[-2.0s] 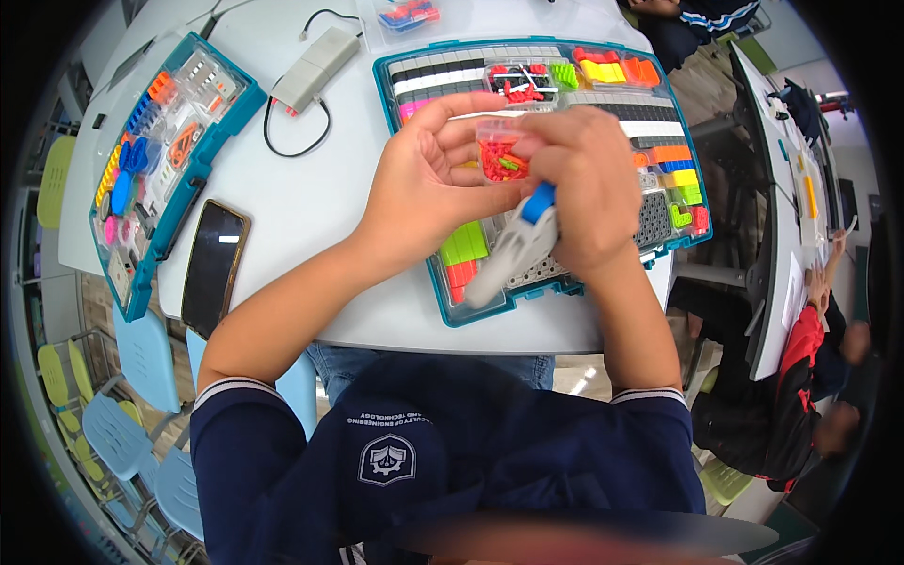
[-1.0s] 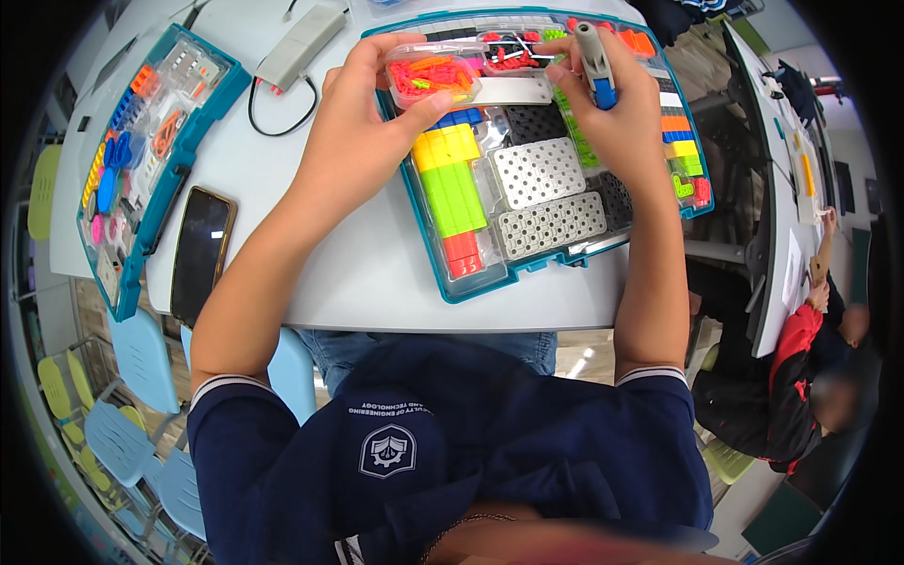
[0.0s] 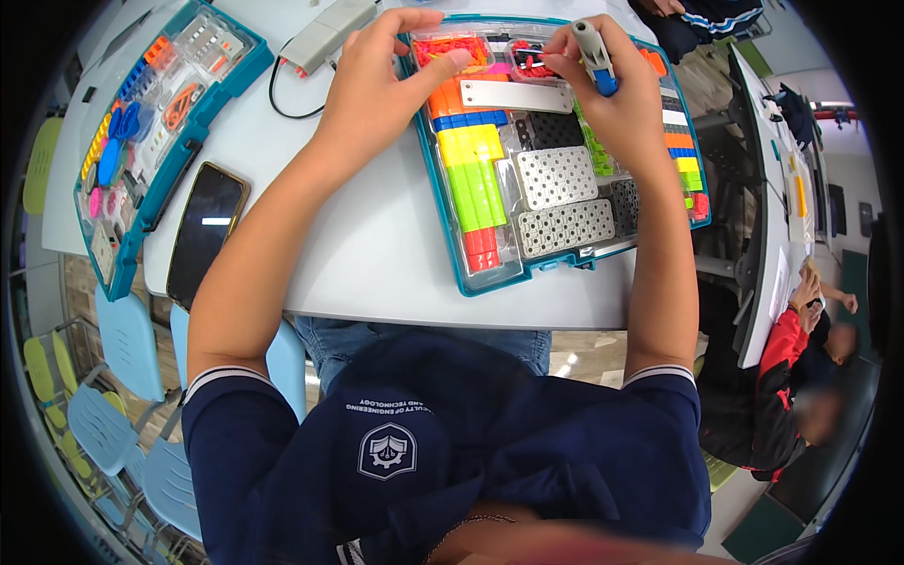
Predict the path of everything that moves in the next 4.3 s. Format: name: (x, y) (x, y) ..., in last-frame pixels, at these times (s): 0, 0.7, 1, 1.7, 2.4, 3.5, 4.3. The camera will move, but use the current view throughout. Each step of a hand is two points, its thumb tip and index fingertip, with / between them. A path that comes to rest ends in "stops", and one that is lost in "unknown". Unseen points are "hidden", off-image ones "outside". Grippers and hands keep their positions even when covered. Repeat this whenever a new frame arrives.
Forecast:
grey pliers with blue handles: (596, 59) (611, 78) (560, 60) (596, 35) (570, 75) (522, 32) (698, 67)
grey motor block with black cable: (328, 32) (328, 32) (328, 32) (328, 32) (328, 32) hidden (324, 1)
left hand: (449, 64)/(427, 22) (440, 45)/(423, 25) (443, 43)/(424, 24) (440, 43)/(424, 26) (440, 43)/(424, 25) (383, 13)/outside (335, 2)/outside
right hand: (547, 62)/(559, 40) (568, 71)/(583, 51) (541, 67)/(552, 44) (544, 46)/(567, 28) (576, 88)/(566, 50) (515, 59)/(502, 15) (615, 49)/(634, 24)

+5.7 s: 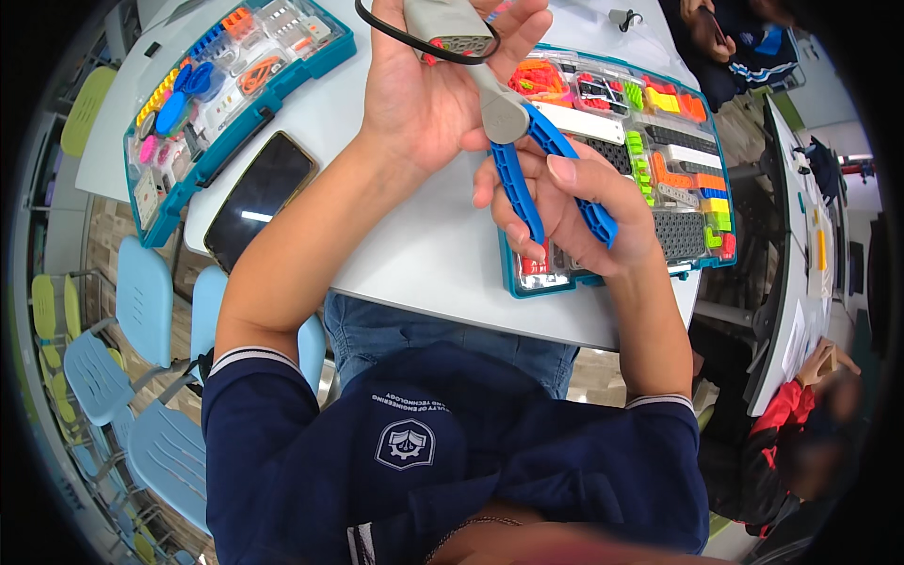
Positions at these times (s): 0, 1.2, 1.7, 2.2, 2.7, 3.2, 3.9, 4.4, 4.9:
grey pliers with blue handles: (514, 130) (510, 158) (551, 119) (551, 120) (664, 93) (620, 45) (545, 70) (516, 81) (506, 85)
grey motor block with black cable: (446, 23) (406, 17) (431, 13) (431, 20) (428, 14) (447, 21) (432, 21) (438, 20) (426, 21)
small red pin: hidden (471, 78) (524, 44) hidden hidden hidden hidden hidden hidden
left hand: outside outside (489, 30)/(480, 5) (506, 36)/(478, 3) (484, 21)/(471, 4) (481, 18)/(481, 10) outside outside outside
right hand: (549, 151)/(480, 149) (477, 228)/(506, 236) (527, 160)/(528, 190) (537, 153)/(525, 189) (555, 90)/(608, 83) (557, 66)/(579, 56) (508, 139)/(545, 83) (490, 148)/(536, 72) (476, 171)/(522, 110)

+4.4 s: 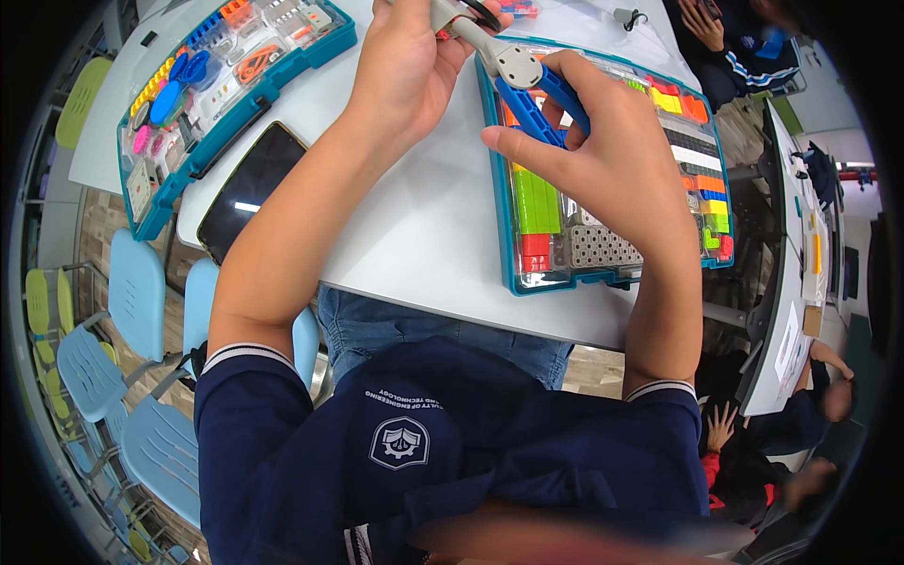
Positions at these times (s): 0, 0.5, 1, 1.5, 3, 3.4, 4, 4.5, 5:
grey pliers with blue handles: (523, 76) (513, 80) (584, 116) (584, 87) (574, 64) (618, 61) (545, 97) (530, 104) (514, 153)
grey motor block with black cable: (445, 11) (433, 11) (435, 9) (437, 7) (441, 16) (442, 8) (449, 9) (449, 10) (393, 0)
small red pin: hidden hidden hidden hidden hidden (436, 24) hidden hidden (462, 103)
left hand: outside outside outside (499, 19)/outside outside outside outside outside outside
right hand: (494, 144)/(542, 68) (480, 167)/(527, 106) (559, 208)/(607, 116) (552, 163)/(603, 92) (585, 85)/(581, 55) (561, 88)/(606, 69) (488, 127)/(551, 103) (483, 133)/(533, 123) (470, 204)/(547, 189)

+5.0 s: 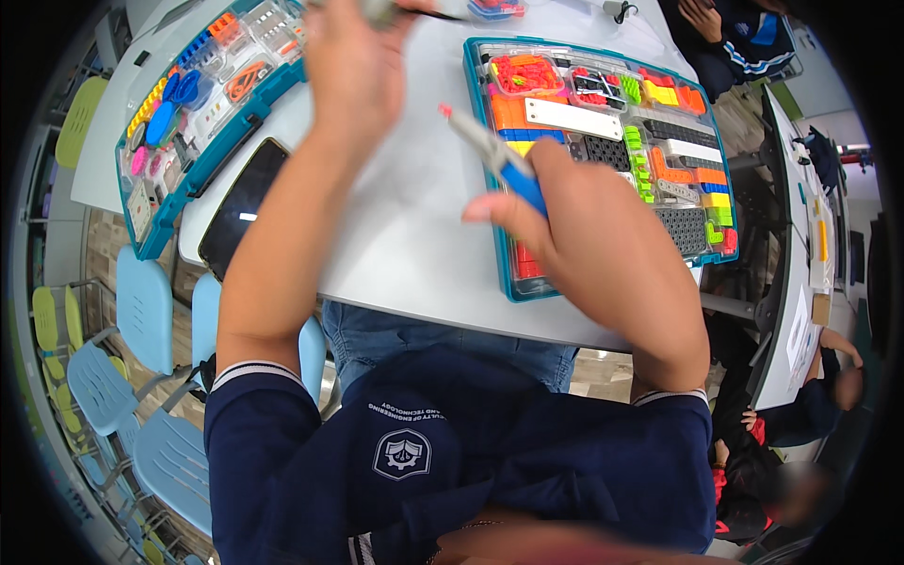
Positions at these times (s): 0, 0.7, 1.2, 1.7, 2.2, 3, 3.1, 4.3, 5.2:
grey pliers with blue handles: (503, 158) (603, 136) (596, 113) (607, 140) (664, 130) (682, 133) (683, 124) hidden (824, 170)
grey motor block with black cable: (373, 10) (384, 24) (381, 34) (379, 48) (379, 48) (381, 19) (379, 10) (863, 249) (755, 137)
small red pin: (446, 110) (556, 92) (543, 71) hidden hidden hidden hidden hidden hidden
left hand: outside (392, 49)/(358, 16) (453, 19)/(448, 3) (537, 96)/(528, 84) (515, 69)/(512, 63) (400, 38)/(343, 35) (399, 31)/(339, 30) (810, 276)/(792, 158) (715, 190)/(735, 112)
right hand: (459, 214)/(540, 192) (566, 166)/(633, 171) (565, 147)/(614, 137) (587, 181)/(629, 156) (632, 159)/(674, 153) (657, 166)/(682, 143) (658, 157)/(681, 137) unknown

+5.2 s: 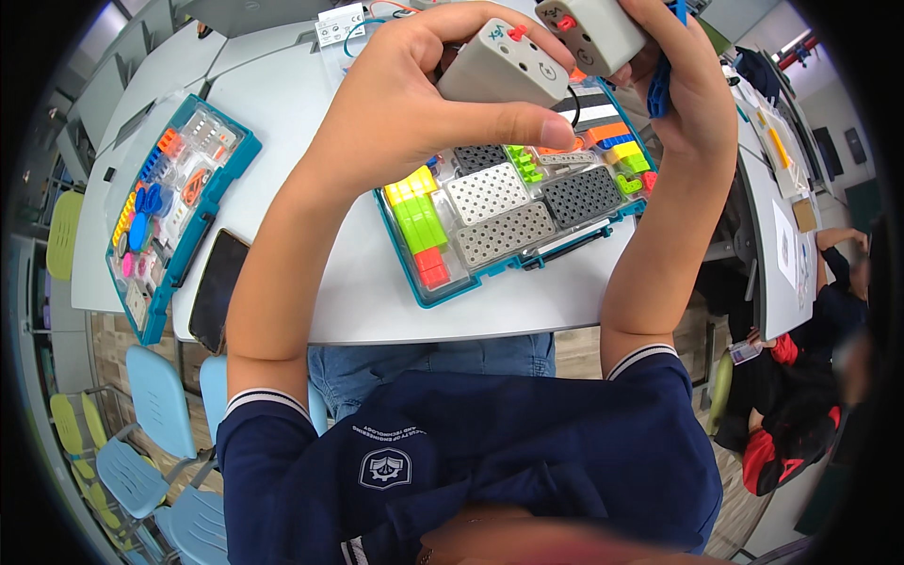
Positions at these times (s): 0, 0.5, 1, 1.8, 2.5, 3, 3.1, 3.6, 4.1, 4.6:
grey pliers with blue handles: (668, 49) (632, 72) (624, 75) (574, 45) (562, 43) (570, 50) (571, 48) (564, 41) (548, 40) (563, 45)
grey motor block with black cable: (501, 71) (514, 180) (514, 159) (439, 64) (459, 71) (469, 81) (471, 82) (474, 87) (430, 47) (430, 37)
grey motor block with black cable: (590, 31) (564, 96) (569, 66) outside outside outside outside outside outside hidden
small red pin: (566, 23) (545, 118) (550, 84) outside outside outside outside hidden hidden hidden
left hand: (535, 137)/(535, 58) (538, 238)/(622, 91) (508, 240)/(573, 2) (462, 150)/outside (494, 143)/outside (507, 147)/outside (504, 153)/outside (514, 140)/outside (484, 103)/outside (479, 86)/outside
right hand: outside (545, 18)/(538, 36) outside/(533, 2) (548, 83)/(560, 49) (539, 76)/(556, 44) (556, 75)/(579, 47) (555, 72)/(579, 44) (547, 60)/(567, 48) (517, 72)/(536, 61) (532, 78)/(548, 59)

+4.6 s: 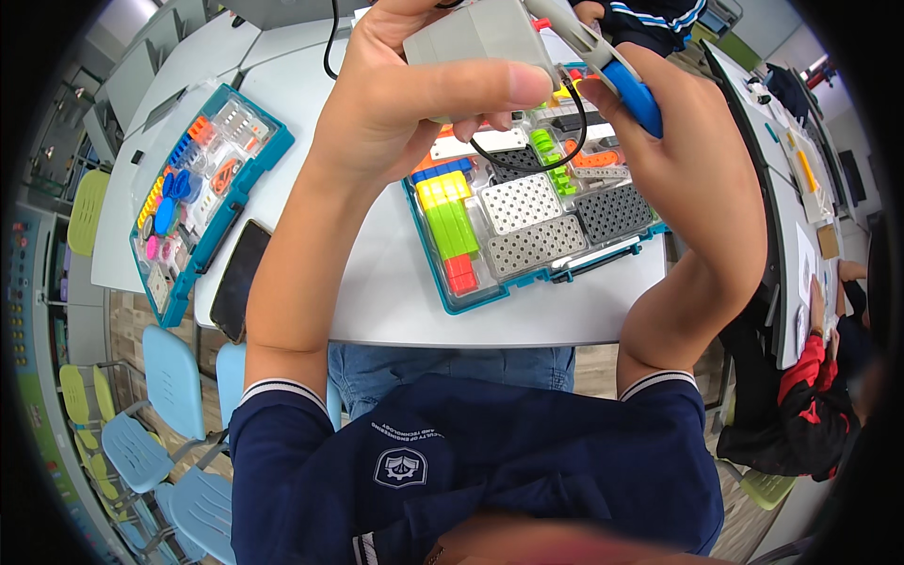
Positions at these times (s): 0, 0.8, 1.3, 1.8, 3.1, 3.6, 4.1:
grey pliers with blue handles: (605, 59) (639, 109) (633, 76) (598, 68) (629, 24) (451, 116) (481, 48)
grey motor block with black cable: (480, 47) (458, 36) (442, 31) (448, 40) hidden hidden hidden
small red pin: hidden (555, 59) (551, 12) hidden hidden hidden hidden
left hand: (524, 99)/outside (474, 77)/outside (501, 42)/outside (493, 5)/(493, 3) outside unknown
right hand: (573, 91)/(589, 72) (616, 130)/(630, 130) (593, 104)/(611, 107) (569, 103)/(585, 87) (577, 11)/outside (476, 112)/(451, 93) (470, 62)/(456, 27)

